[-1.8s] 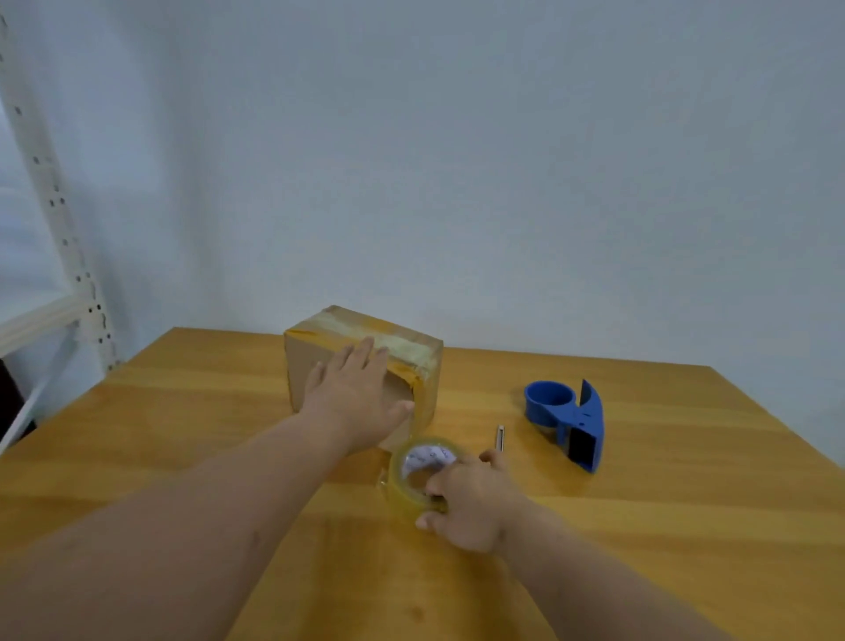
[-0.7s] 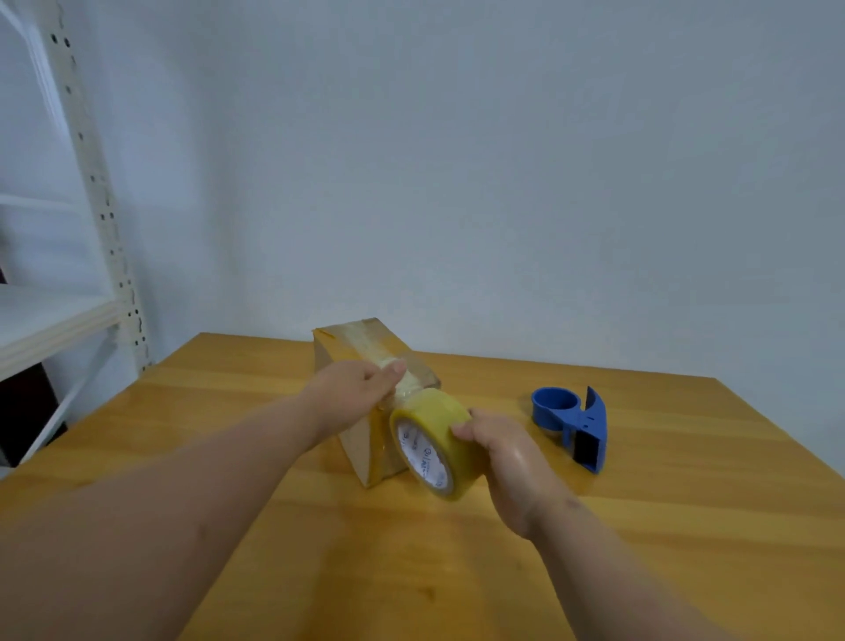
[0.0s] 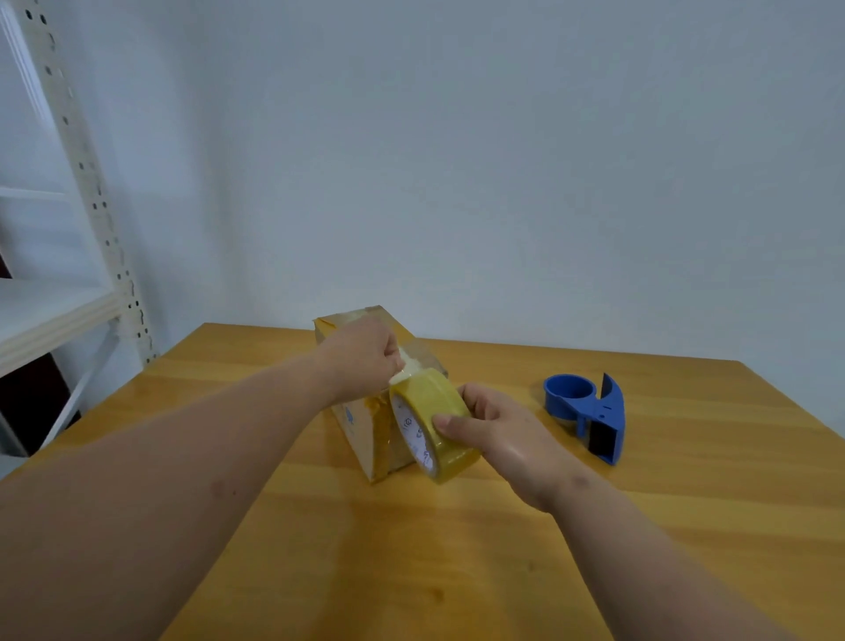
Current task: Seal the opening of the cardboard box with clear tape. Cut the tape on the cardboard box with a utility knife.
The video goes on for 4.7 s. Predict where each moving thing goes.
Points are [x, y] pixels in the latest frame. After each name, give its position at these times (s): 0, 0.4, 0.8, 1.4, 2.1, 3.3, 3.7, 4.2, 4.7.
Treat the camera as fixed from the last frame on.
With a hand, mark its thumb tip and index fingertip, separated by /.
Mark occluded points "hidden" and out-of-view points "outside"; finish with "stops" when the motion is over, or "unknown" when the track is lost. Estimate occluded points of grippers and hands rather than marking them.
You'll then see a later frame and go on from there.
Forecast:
brown cardboard box: [378, 390] [378, 390] [378, 390] [382, 385] [386, 385] [401, 380] stops
roll of clear yellowish tape: [433, 424] [447, 448] [452, 456] [447, 450] [441, 450] [412, 488] stops
slim metal utility knife: [515, 439] [515, 439] [515, 439] [515, 439] [515, 439] [515, 439] [515, 439] [516, 442] [454, 406]
left hand: [400, 356]/[383, 365] [395, 342]/[379, 348] [394, 347]/[379, 351] [393, 356]/[387, 349] [400, 391]/[407, 353] [406, 378]/[411, 351] [406, 379]/[414, 351] [415, 443]/[410, 354] [415, 442]/[408, 355]
right hand: [431, 415]/[425, 414] [422, 401]/[435, 429] [424, 387]/[439, 428] [422, 382]/[440, 427] [428, 442]/[424, 434] [403, 460]/[410, 490] [498, 439]/[510, 459] [535, 457]/[535, 457] [470, 410]/[467, 418]

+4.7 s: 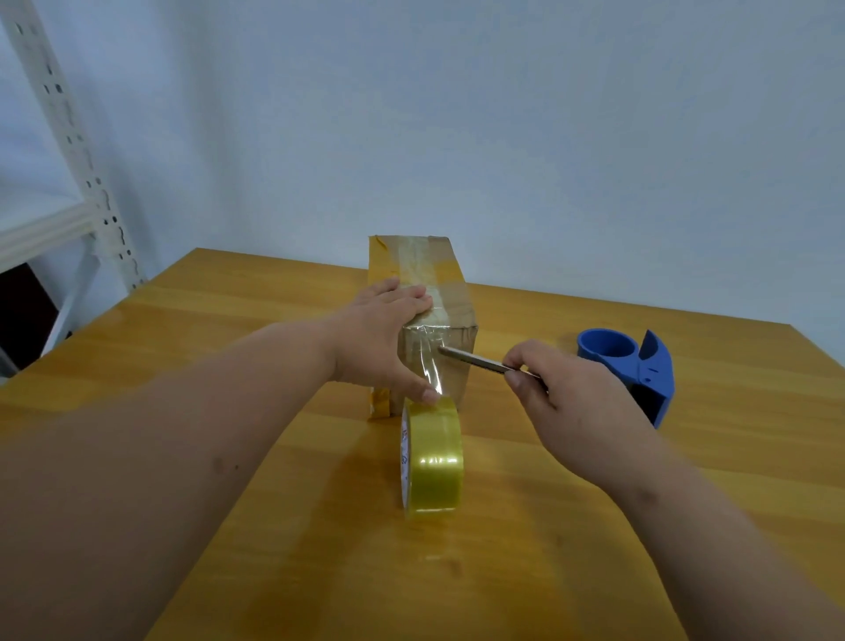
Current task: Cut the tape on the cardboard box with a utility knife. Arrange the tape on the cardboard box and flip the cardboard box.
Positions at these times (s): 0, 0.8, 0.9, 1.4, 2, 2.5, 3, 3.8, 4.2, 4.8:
slim metal utility knife: [494, 366] [473, 359] [474, 358] [482, 367] [481, 362] [467, 359] [466, 360] [523, 396] [515, 433] [517, 435]
left hand: [436, 401]/[429, 297] [435, 401]/[430, 295] [436, 402]/[429, 295] [436, 402]/[431, 296] [438, 402]/[430, 294] [437, 402]/[431, 295] [439, 403]/[431, 297] [436, 403]/[430, 296] [428, 334]/[433, 295] [431, 330]/[433, 291]
right hand: [509, 370]/[503, 378] [489, 356]/[483, 368] [492, 357]/[484, 369] [502, 379]/[499, 401] [492, 366]/[510, 385] [472, 357]/[505, 374] [488, 349]/[506, 372] [533, 390]/[549, 414] [522, 428]/[529, 424] [426, 339]/[432, 304]

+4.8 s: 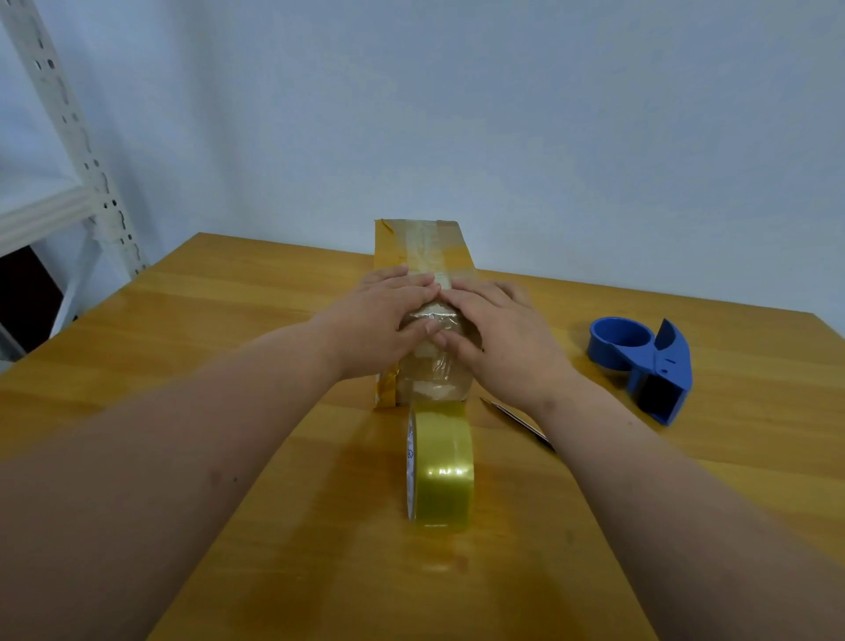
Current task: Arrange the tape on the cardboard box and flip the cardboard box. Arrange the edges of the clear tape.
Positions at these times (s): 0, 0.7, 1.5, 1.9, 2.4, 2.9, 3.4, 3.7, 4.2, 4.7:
brown cardboard box: [426, 312] [426, 313] [426, 313] [425, 313] [424, 311] [419, 285] stops
roll of clear yellowish tape: [440, 465] [440, 465] [440, 465] [440, 465] [440, 465] [440, 465] [440, 465] [449, 539] [443, 516] [444, 507]
left hand: [438, 319]/[441, 278] [422, 351]/[440, 277] [430, 345]/[435, 271] [420, 313]/[426, 280] [405, 340]/[427, 290] [460, 297]/[482, 247] [406, 349]/[422, 349] [446, 580]/[457, 414] [448, 510]/[453, 413] [450, 421]/[451, 429]
right hand: [433, 328]/[439, 291] [447, 355]/[441, 285] [445, 330]/[445, 284] [453, 314]/[444, 285] [458, 329]/[462, 280] [482, 326]/[512, 263] [471, 406]/[463, 381] [437, 586]/[437, 416] [442, 513]/[447, 412] [465, 424]/[467, 434]

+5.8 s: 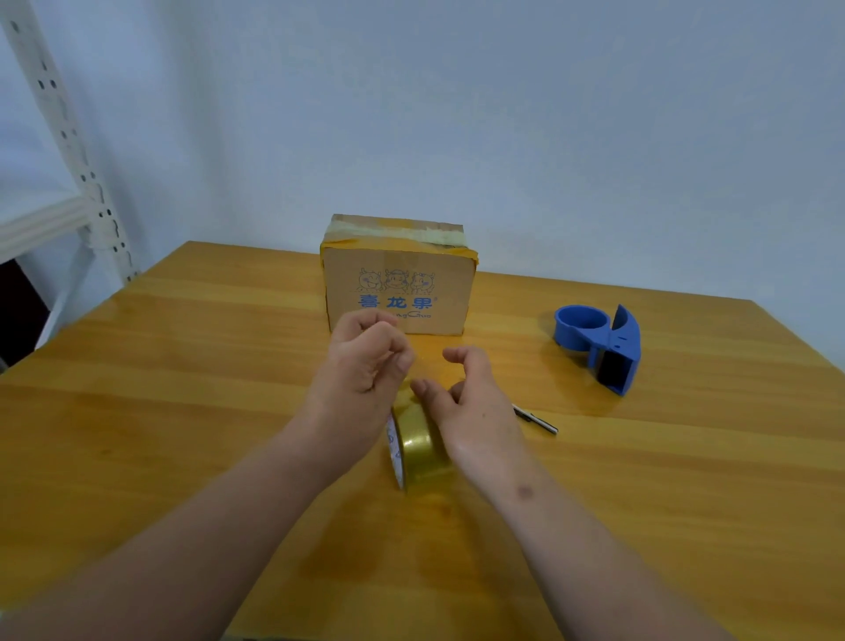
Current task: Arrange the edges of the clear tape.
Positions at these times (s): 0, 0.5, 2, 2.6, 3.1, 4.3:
left hand: [405, 357]/[411, 368] [420, 348]/[427, 363] [404, 349]/[371, 269] [415, 368]/[418, 335] [406, 354]/[413, 334] [398, 341]/[416, 327]
right hand: [418, 371]/[440, 346] [418, 368]/[427, 350] [433, 339]/[428, 334] [415, 357]/[415, 339] [418, 353]/[411, 331] [427, 327]/[421, 301]

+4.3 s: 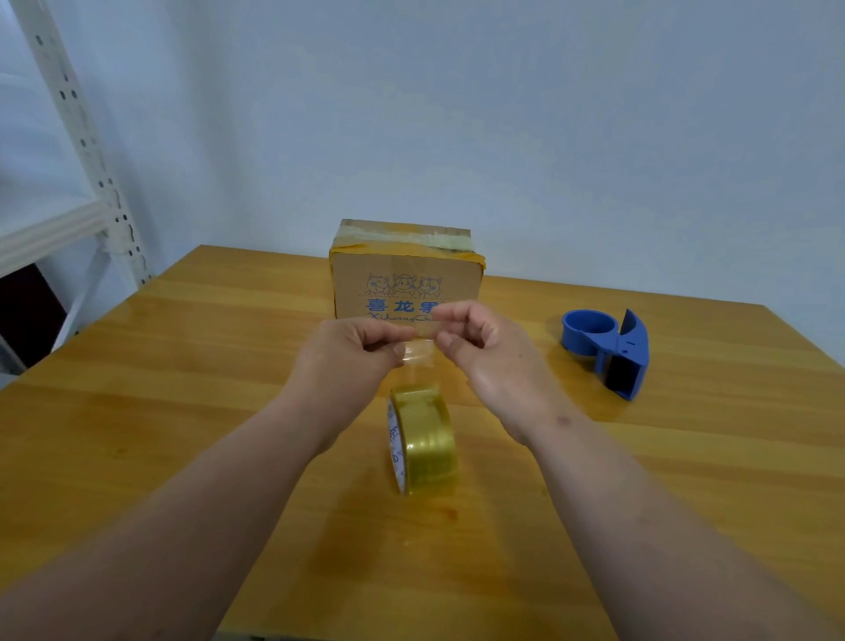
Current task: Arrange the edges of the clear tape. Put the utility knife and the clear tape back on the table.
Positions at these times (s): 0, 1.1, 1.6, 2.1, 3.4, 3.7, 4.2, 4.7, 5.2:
roll of clear yellowish tape: [422, 440] [425, 453] [424, 451] [429, 446] [514, 342] [516, 349] stops
slim metal utility knife: [535, 418] [535, 418] [535, 418] [535, 418] [535, 418] [535, 418] [487, 369] [483, 396] [488, 396]
left hand: [405, 345]/[422, 332] [409, 393]/[415, 371] [403, 392]/[417, 380] [399, 386]/[410, 382] [439, 352]/[448, 339] [426, 364]/[434, 353] [397, 387]/[411, 381] [385, 389]/[401, 384] [403, 389]/[410, 382]
right hand: [434, 331]/[428, 305] [422, 392]/[413, 405] [423, 386]/[423, 400] [423, 369]/[416, 400] [513, 368]/[498, 331] [505, 406]/[515, 404] [487, 385]/[485, 404] [494, 427]/[478, 413] [498, 416]/[482, 404]

